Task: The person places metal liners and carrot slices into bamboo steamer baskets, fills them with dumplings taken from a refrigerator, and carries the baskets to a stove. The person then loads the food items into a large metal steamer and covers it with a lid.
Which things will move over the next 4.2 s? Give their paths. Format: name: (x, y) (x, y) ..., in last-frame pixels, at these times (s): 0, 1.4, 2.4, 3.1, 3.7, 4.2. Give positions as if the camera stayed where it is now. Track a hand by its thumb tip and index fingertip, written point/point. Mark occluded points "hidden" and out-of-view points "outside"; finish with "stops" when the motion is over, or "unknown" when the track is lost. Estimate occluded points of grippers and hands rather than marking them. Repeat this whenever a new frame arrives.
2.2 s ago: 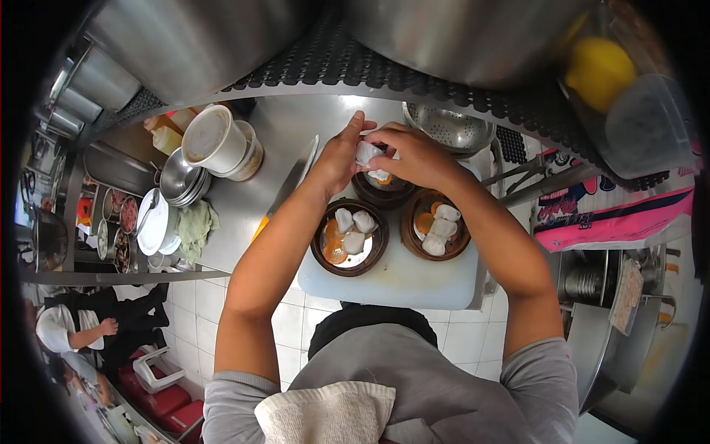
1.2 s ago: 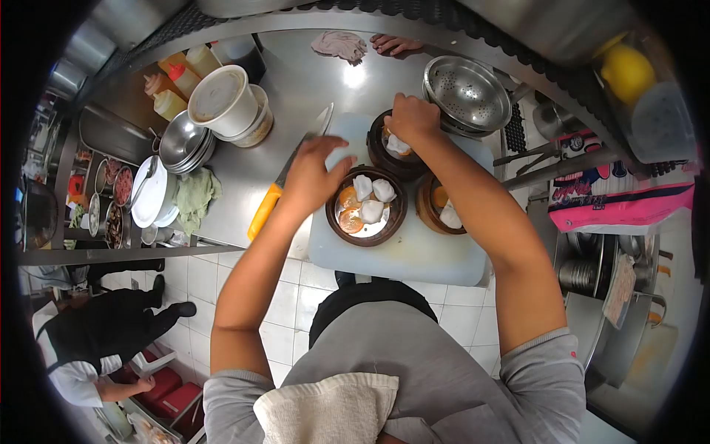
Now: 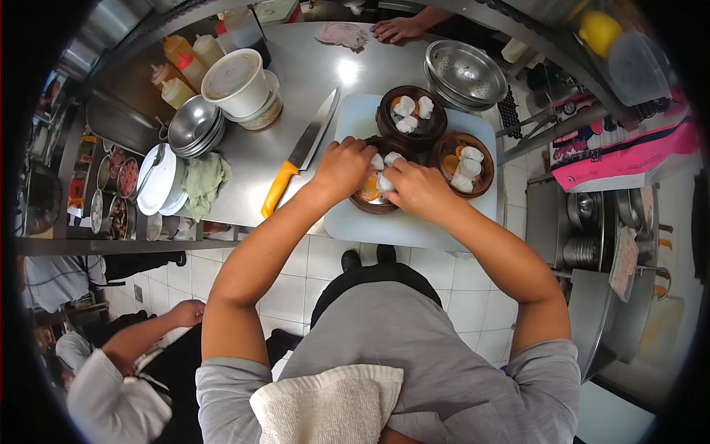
white dumpling: (385, 182) (370, 186) stops
white dumpling: (394, 160) (394, 160) (391, 167) (381, 175) stops
white dumpling: (472, 154) (472, 154) (472, 154) (476, 154) (489, 154) (489, 149)
white dumpling: (461, 183) (461, 183) (461, 183) (461, 183) (475, 182) (482, 182)
left hand: (369, 166)/(373, 150) (360, 179)/(372, 148) (369, 183)/(378, 170) (459, 180)/(462, 160) (473, 187)/(463, 171) (471, 188)/(464, 170)
right hand: (393, 194)/(391, 175) (374, 194)/(376, 172) (393, 175)/(396, 156) (475, 150)/(484, 139) (484, 160)/(482, 144) (478, 156)/(471, 145)

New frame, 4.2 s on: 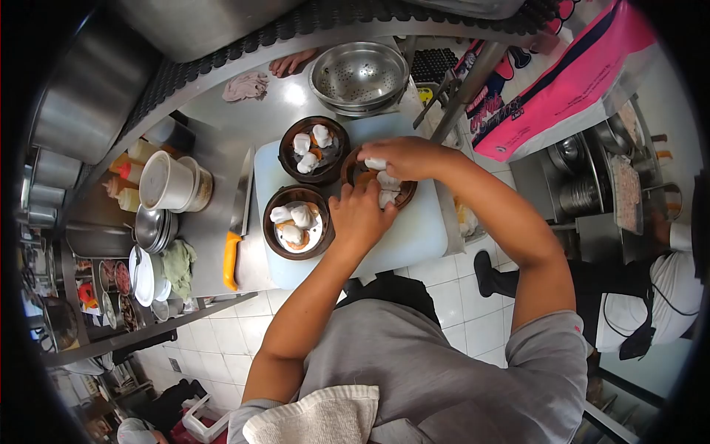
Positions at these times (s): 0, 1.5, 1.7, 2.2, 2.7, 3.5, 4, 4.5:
dark bamboo basket of white dumplings: (296, 222) (296, 222) (296, 221) (295, 249) (244, 202) (301, 129) (307, 136) (461, 225)
light bamboo basket of white dumplings: (379, 180) (379, 180) (378, 179) (349, 158) (310, 141) (314, 165) (318, 172) (468, 240)
dark bamboo basket of white dumplings: (314, 150) (314, 150) (314, 150) (314, 150) (314, 150) (323, 178) (325, 184) (458, 245)
white dumpling: (376, 163) (330, 163) (330, 163) (330, 163) (330, 163) hidden hidden hidden
white dumpling: (387, 199) (324, 184) (324, 184) (324, 184) (324, 184) hidden hidden hidden
left hand: (387, 203)/(374, 187) (262, 244)/(253, 236) (278, 246)/(275, 239) (276, 266)/(281, 261) (213, 219)/(224, 218) (263, 138)/(271, 143) (252, 147)/(277, 144) (405, 230)/(423, 207)
right hand: (385, 166)/(372, 158) (409, 158)/(417, 149) (403, 160)/(409, 162) (380, 131)/(394, 137) (329, 120)/(346, 128) (341, 92)/(338, 112) (355, 108)/(339, 121) (507, 208)/(481, 191)

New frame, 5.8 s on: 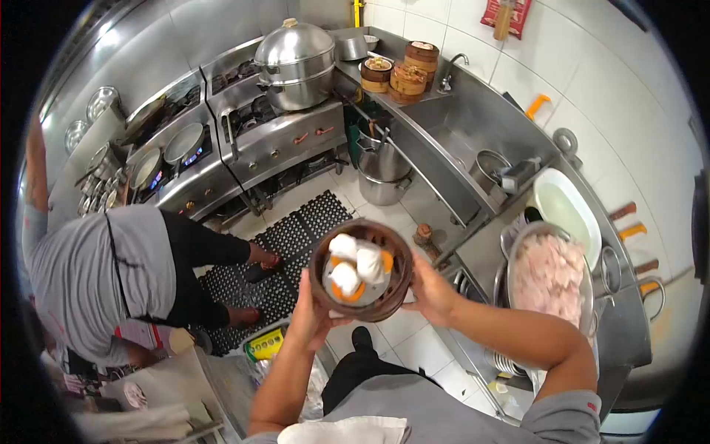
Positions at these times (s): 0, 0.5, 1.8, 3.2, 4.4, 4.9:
dark bamboo basket of white dumplings: (361, 270) (363, 33) (407, 48) stops
light bamboo basket of white dumplings: hidden (364, 58) (397, 59) stops
dark bamboo basket of white dumplings: hidden (366, 74) (394, 66) stops
domed steel steamer lid: (294, 44) (294, 44) (294, 44) (299, 47) hidden (224, 51)
left hand: (304, 268)/(341, 266) (334, 22)/(352, 38) (400, 37)/(405, 48) (303, 21)/(300, 22) unknown
right hand: (416, 246)/(391, 252) (395, 19)/(379, 37) (416, 46)/(415, 56) (378, 134)/(383, 140) unknown

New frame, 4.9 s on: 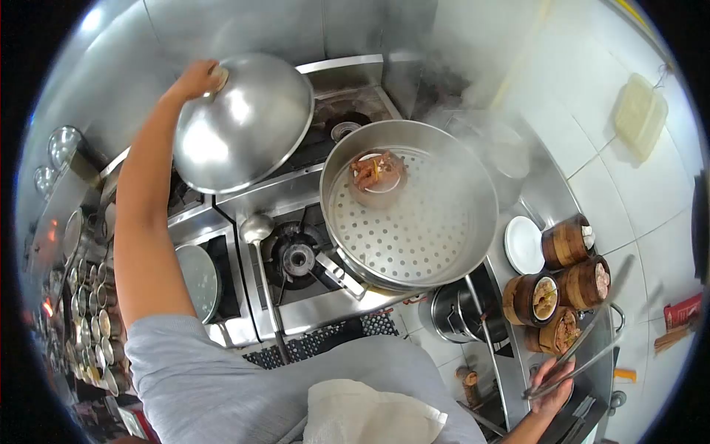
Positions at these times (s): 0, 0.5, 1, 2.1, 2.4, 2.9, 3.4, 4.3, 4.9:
domed steel steamer lid: (242, 122) (254, 151) (262, 151) stops
metal tongs: (582, 339) (573, 244) (480, 188) (474, 226) (472, 236) (492, 234) (596, 345) hidden hidden
bamboo basket of chicken feet: (376, 178) (376, 178) (376, 178) (418, 215) (424, 223) (443, 209) (571, 291) hidden hidden
left hand: (220, 75)/(220, 62) (239, 109)/(237, 100) (245, 116)/(242, 101) (181, 285)/(182, 263) (226, 301)/(229, 280) (379, 338)/(385, 331) (472, 353)/(476, 350) outside outside
right hand: (578, 375)/(568, 344) (567, 292)/(574, 272) (506, 203)/(509, 179) (486, 217)/(487, 217) (484, 232)/(491, 228) (513, 236)/(520, 218) (611, 361)/(624, 358) unknown

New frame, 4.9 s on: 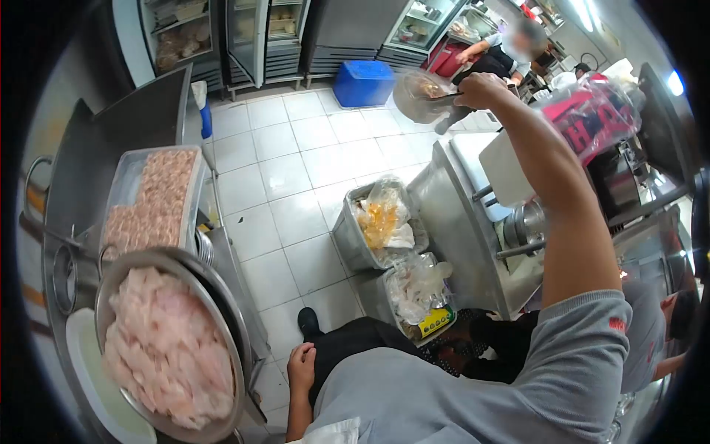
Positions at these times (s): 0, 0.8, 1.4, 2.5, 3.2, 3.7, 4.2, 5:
metal tongs: (446, 100) (503, 127) hidden hidden hidden hidden hidden hidden
bamboo basket of chicken feet: (424, 95) (494, 144) hidden hidden hidden hidden hidden hidden
left hand: (312, 349)/(311, 344) (293, 316)/(293, 314) (316, 390)/(310, 388) outside outside outside outside outside
right hand: (460, 100)/(470, 95) (502, 126)/(515, 126) (466, 70)/(464, 62) unknown

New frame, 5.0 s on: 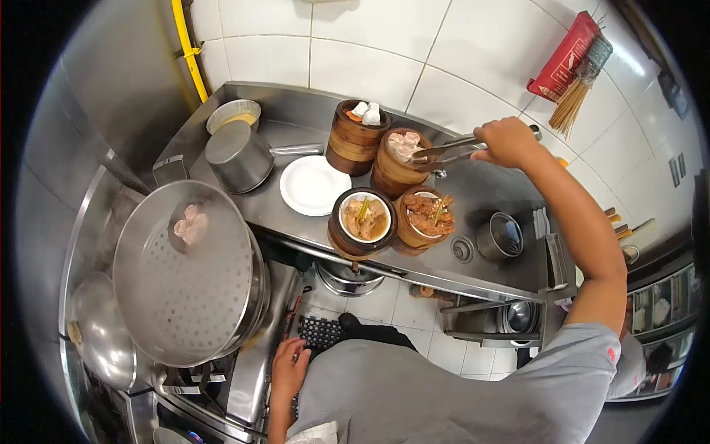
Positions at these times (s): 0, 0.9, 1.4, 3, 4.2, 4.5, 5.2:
metal tongs: (457, 149) (270, 127) (177, 215) hidden hidden (259, 132) (402, 186)
light bamboo basket of pork dumplings: (404, 157) (239, 141) (185, 216) (177, 218) hidden hidden hidden
brown bamboo basket of pork dumplings: hidden (358, 194) (358, 194) hidden (146, 262) stops
left hand: (307, 351)/(302, 341) (296, 362)/(290, 353) (284, 379)/(277, 371) unknown
right hand: (476, 156)/(486, 138) (292, 118)/(304, 87) (188, 203)/(184, 176) unknown

